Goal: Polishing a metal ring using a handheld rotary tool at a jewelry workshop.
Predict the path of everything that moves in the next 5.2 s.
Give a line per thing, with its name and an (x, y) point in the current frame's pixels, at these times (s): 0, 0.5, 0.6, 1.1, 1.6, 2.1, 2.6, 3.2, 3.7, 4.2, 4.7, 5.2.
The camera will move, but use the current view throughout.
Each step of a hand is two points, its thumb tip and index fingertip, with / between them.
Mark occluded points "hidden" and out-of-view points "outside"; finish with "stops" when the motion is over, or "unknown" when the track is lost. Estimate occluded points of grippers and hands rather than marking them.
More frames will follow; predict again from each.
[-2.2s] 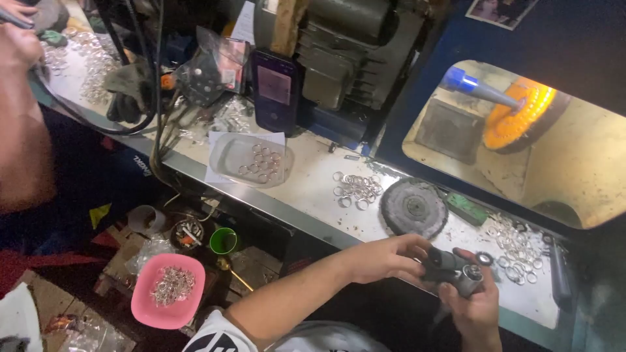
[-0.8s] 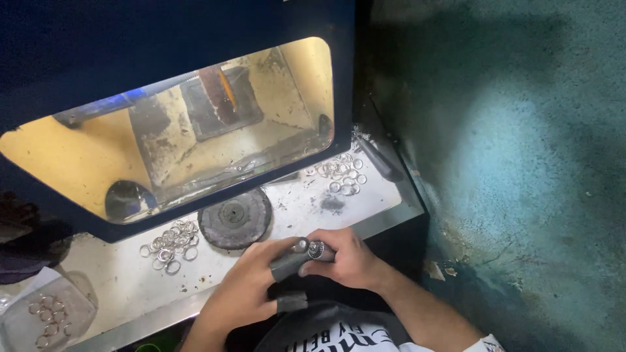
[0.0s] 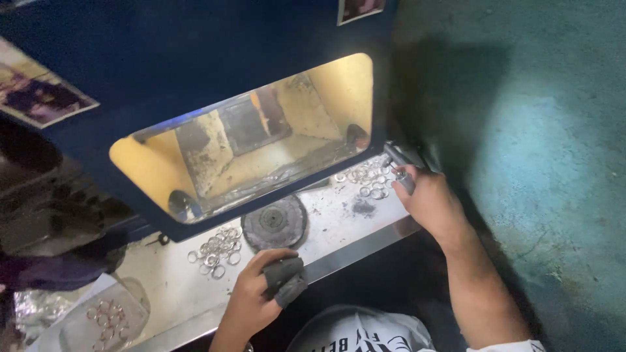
gray handheld rotary tool: (403, 179) (406, 187) (384, 200) (293, 228) (308, 213) (314, 214) (358, 213) (346, 201) (347, 202) (309, 208) (327, 217) (327, 225)
silver ring: hidden hidden hidden (285, 242) (291, 236) (296, 238) hidden hidden hidden (290, 239) (294, 238) (299, 237)
left hand: (303, 283)/(301, 260) (288, 285)/(295, 265) (277, 288)/(291, 267) (278, 286)/(273, 267) (292, 257)/(277, 248) (288, 252)/(287, 240) (292, 251)/(285, 238) (295, 232)/(304, 222) (294, 241)/(293, 230) (274, 253)/(282, 239) (281, 248)/(284, 239) (280, 251)/(286, 241)
right hand: (395, 186)/(400, 171) (393, 192)/(393, 187) (372, 204)/(371, 200) (288, 245)/(288, 230) (297, 234)/(305, 208) (299, 239)/(303, 202) (341, 221)/(357, 205) (336, 204)/(349, 190) (336, 200)/(349, 189) (296, 237)/(311, 196) (320, 224)/(322, 205) (312, 237)/(317, 217)

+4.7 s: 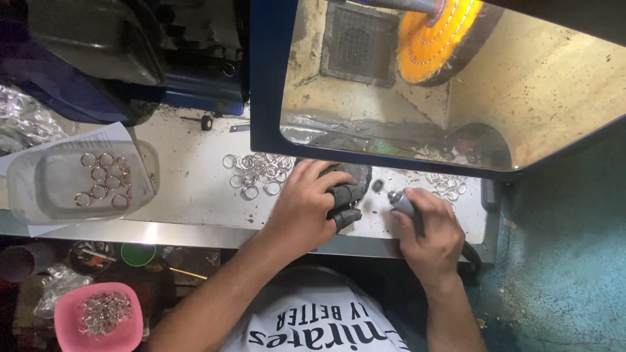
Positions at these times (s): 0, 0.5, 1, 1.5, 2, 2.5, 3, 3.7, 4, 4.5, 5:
gray handheld rotary tool: (406, 206) (391, 211) (391, 210) (391, 208) (389, 209) (389, 209) (389, 209) (390, 209) (390, 209) (400, 212) (430, 208)
right hand: (393, 209)/(406, 191) (368, 213)/(383, 196) (370, 213)/(382, 196) (370, 209)/(384, 194) (370, 212)/(382, 196) (367, 211)/(382, 195) (369, 211)/(382, 196) (370, 211)/(383, 196) (370, 212)/(382, 196) (379, 212)/(396, 198) (410, 206)/(435, 197)

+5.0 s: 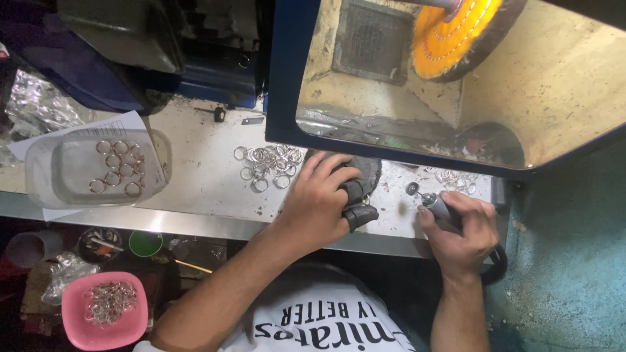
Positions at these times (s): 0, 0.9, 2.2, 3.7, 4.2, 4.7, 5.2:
gray handheld rotary tool: (440, 208) (497, 231) (492, 222) (438, 208) (392, 181) (407, 184) (421, 193)
left hand: (350, 207)/(355, 200) (257, 208)/(251, 188) (354, 241)/(351, 213) (357, 250)/(344, 222) (337, 213)/(339, 211) (337, 211)/(344, 207) (342, 209)/(349, 204)
right hand: (420, 205)/(445, 197) (491, 228)/(506, 222) (469, 214)/(485, 207) (420, 208)/(416, 199) (362, 196)/(389, 171) (369, 204)/(408, 172) (404, 187)/(425, 177)

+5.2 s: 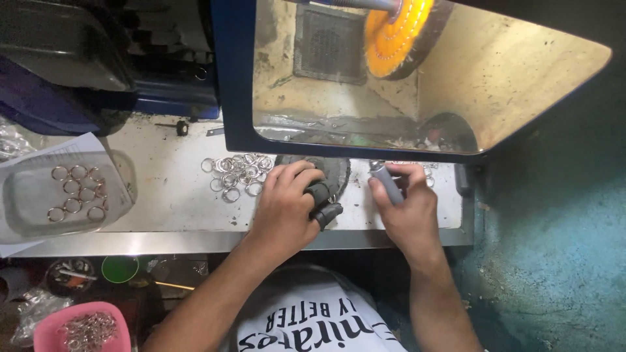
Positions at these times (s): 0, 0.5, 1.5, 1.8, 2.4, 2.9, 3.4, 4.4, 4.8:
gray handheld rotary tool: (387, 184) (388, 171) (369, 185) (375, 202) (369, 199) stops
right hand: (371, 180)/(390, 169) (381, 175)/(399, 169) (357, 192)/(370, 169) (354, 208)/(368, 188) (353, 205)/(361, 188) (351, 203)/(360, 188) stops

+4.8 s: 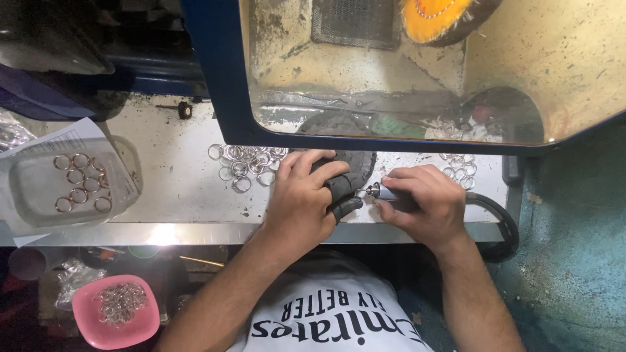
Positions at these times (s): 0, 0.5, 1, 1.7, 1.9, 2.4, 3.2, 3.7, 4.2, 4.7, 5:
gray handheld rotary tool: (392, 193) (392, 196) (391, 195) (394, 195) (392, 193) (392, 194) (440, 188) (439, 186) (441, 187) (444, 191) (446, 193)
left hand: (337, 198)/(344, 193) (331, 199)/(341, 197) (331, 199)/(341, 197) (333, 199)/(341, 195) (331, 199)/(342, 195) (329, 201)/(341, 195) (339, 198)/(337, 192) (345, 201)/(345, 203) (341, 198)/(336, 199) (330, 207)/(312, 182) (265, 180)/(231, 161)
right hand: (370, 198)/(384, 181) (369, 204)/(384, 183) (370, 203)/(384, 183) (372, 202)/(386, 183) (372, 199)/(385, 181) (370, 200)/(384, 181) (418, 189)/(444, 177) (418, 184)/(445, 173) (419, 186)/(445, 173) (431, 185)/(447, 179) (431, 185)/(448, 177)

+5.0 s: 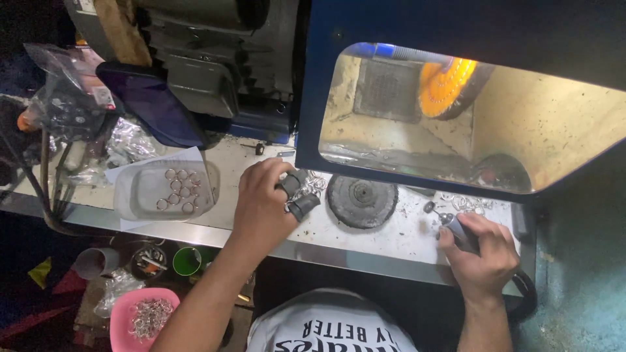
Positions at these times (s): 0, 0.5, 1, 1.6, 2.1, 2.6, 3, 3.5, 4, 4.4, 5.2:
gray handheld rotary tool: (460, 232) (531, 254) (526, 225) (522, 223) (383, 208) (405, 205) (411, 209) (439, 208) (433, 223) (413, 233) (409, 234)
left hand: (312, 201)/(290, 185) (357, 259)/(355, 227) (373, 253)/(373, 230) (356, 245)/(367, 234) (361, 238)/(365, 226) (350, 233)/(361, 225) (358, 232)/(362, 225) (358, 229)/(366, 225) (358, 225)/(369, 221) (363, 227)/(372, 220) (367, 228)/(373, 220)
right hand: (447, 224)/(461, 218) (504, 242)/(542, 241) (507, 218)/(537, 208) (500, 216)/(524, 211) (379, 223)/(380, 194) (388, 220)/(403, 191) (381, 221)/(411, 203) (431, 210)/(451, 204) (423, 226)/(436, 211) (394, 234)/(409, 218) (391, 236)/(405, 219)

